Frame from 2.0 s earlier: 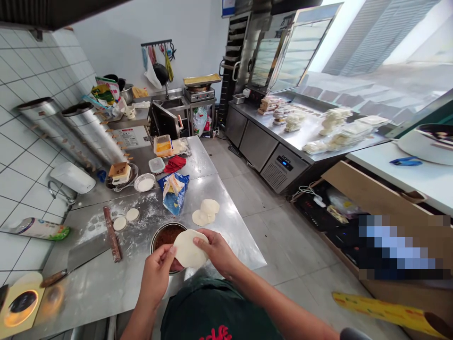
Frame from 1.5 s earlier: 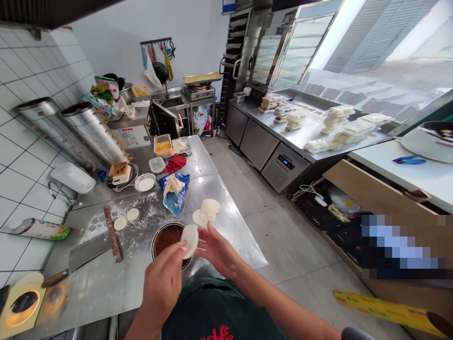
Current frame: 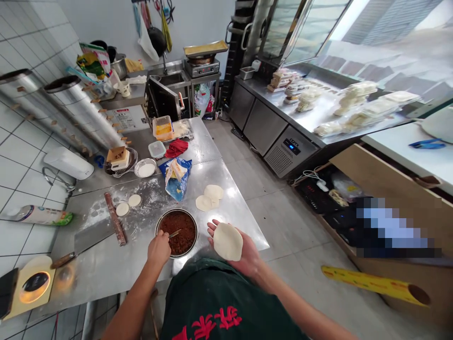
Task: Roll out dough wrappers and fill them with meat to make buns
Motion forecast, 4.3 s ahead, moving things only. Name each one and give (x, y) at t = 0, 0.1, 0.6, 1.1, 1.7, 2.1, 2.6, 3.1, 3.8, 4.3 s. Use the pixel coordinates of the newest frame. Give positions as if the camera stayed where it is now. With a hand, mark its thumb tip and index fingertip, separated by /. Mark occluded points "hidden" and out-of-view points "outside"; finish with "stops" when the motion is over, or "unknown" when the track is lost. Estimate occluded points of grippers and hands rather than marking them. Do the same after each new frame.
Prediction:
round white dough wrapper: (228, 242) (222, 234) (203, 234) (203, 232) (203, 232) (203, 233) (203, 234) (205, 231) (186, 221) (205, 225)
flat metal filling spatula: (173, 234) (167, 223) (166, 221) (178, 230) (182, 232) (181, 236) (179, 241) (178, 246) (178, 225) (166, 233)
left hand: (166, 239)/(169, 239) (162, 233)/(165, 228) (163, 226)/(165, 219) (176, 233)/(181, 225) (180, 237)/(186, 232) (167, 233)/(172, 227) (178, 245)/(183, 248) (176, 247)/(181, 246) (171, 241)/(178, 226) (161, 239)/(164, 234)
right hand: (230, 221)/(217, 221) (221, 222)/(211, 225) (205, 222)/(197, 229) (206, 219)/(197, 224) (207, 220)/(197, 224) (207, 221)/(197, 225) (207, 221)/(197, 225) (210, 219)/(201, 221) (192, 208)/(183, 209) (208, 215)/(198, 212)

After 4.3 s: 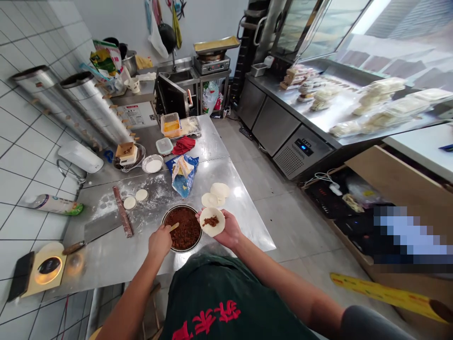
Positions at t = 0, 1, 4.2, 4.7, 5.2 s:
round white dough wrapper: (212, 221) (212, 227) hidden (195, 218) (199, 214)
flat metal filling spatula: (172, 228) (182, 240) hidden (185, 217) (194, 219)
left hand: (167, 233)/(170, 228) (180, 241)/(185, 239) unknown

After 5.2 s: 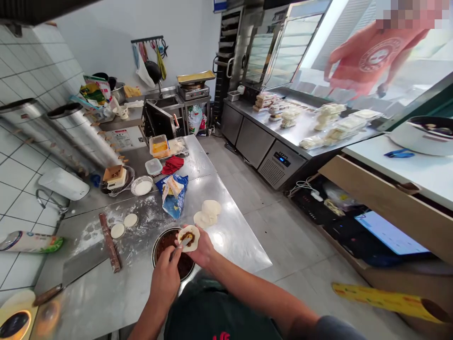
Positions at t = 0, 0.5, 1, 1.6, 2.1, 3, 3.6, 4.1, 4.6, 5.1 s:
round white dough wrapper: (188, 238) (202, 251) (200, 253) (199, 244) (184, 237) (198, 251) (198, 242) (185, 233) (188, 235) (201, 246)
flat metal filling spatula: (183, 244) (181, 256) (179, 267) (173, 259) (176, 244) (179, 265) (174, 257) (178, 240) (183, 242) (179, 251)
left hand: (170, 261)/(180, 245) (172, 263)/(177, 254) (177, 270)/(184, 267) (169, 261)/(173, 256) (170, 258)/(177, 244) (177, 268)/(183, 267) (171, 259)/(175, 257) (172, 255)/(178, 240) (173, 254)/(182, 240) (177, 267)/(183, 265)
right hand: (194, 224)/(187, 226) (203, 242)/(196, 240) (202, 243)/(195, 244) (200, 234)/(196, 234) (189, 225)/(181, 225) (201, 241)/(195, 240) (199, 232)/(196, 232) (191, 222)/(183, 222) (195, 222)/(188, 223) (204, 237)/(198, 235)

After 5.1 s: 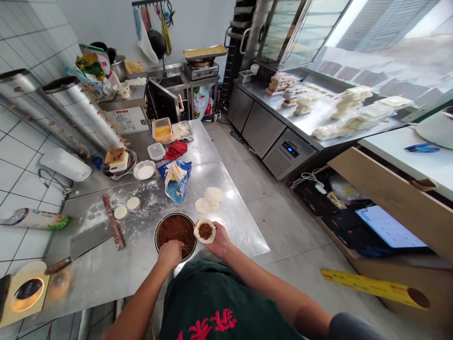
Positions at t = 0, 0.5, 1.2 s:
round white dough wrapper: (205, 231) (202, 229) (194, 220)
flat metal filling spatula: (182, 235) (178, 242) (187, 226)
left hand: (180, 249)/(186, 247) (174, 245)/(178, 242) (179, 239)/(188, 227)
right hand: (208, 223)/(202, 220) (206, 220)/(203, 221) (200, 211)/(192, 210)

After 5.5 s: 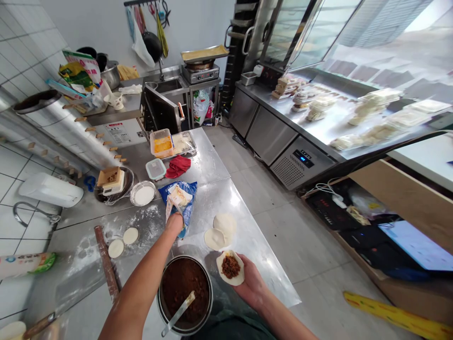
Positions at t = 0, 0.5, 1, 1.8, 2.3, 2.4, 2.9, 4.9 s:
round white dough wrapper: (231, 267) (220, 252) (213, 242) (213, 249) (224, 249) (225, 250) (217, 245) hidden
left hand: (188, 220)/(185, 218) (184, 221)/(186, 223) (210, 249)/(218, 234) (184, 230)/(189, 226) (181, 223)/(184, 222) (182, 222)/(184, 222) (197, 233)/(203, 228) unknown
right hand: (232, 253)/(225, 253) (224, 240)/(217, 238) (216, 229)/(209, 227) (219, 236)/(212, 235) (228, 236)/(221, 234) (229, 236)/(222, 235) (223, 232)/(216, 232) unknown

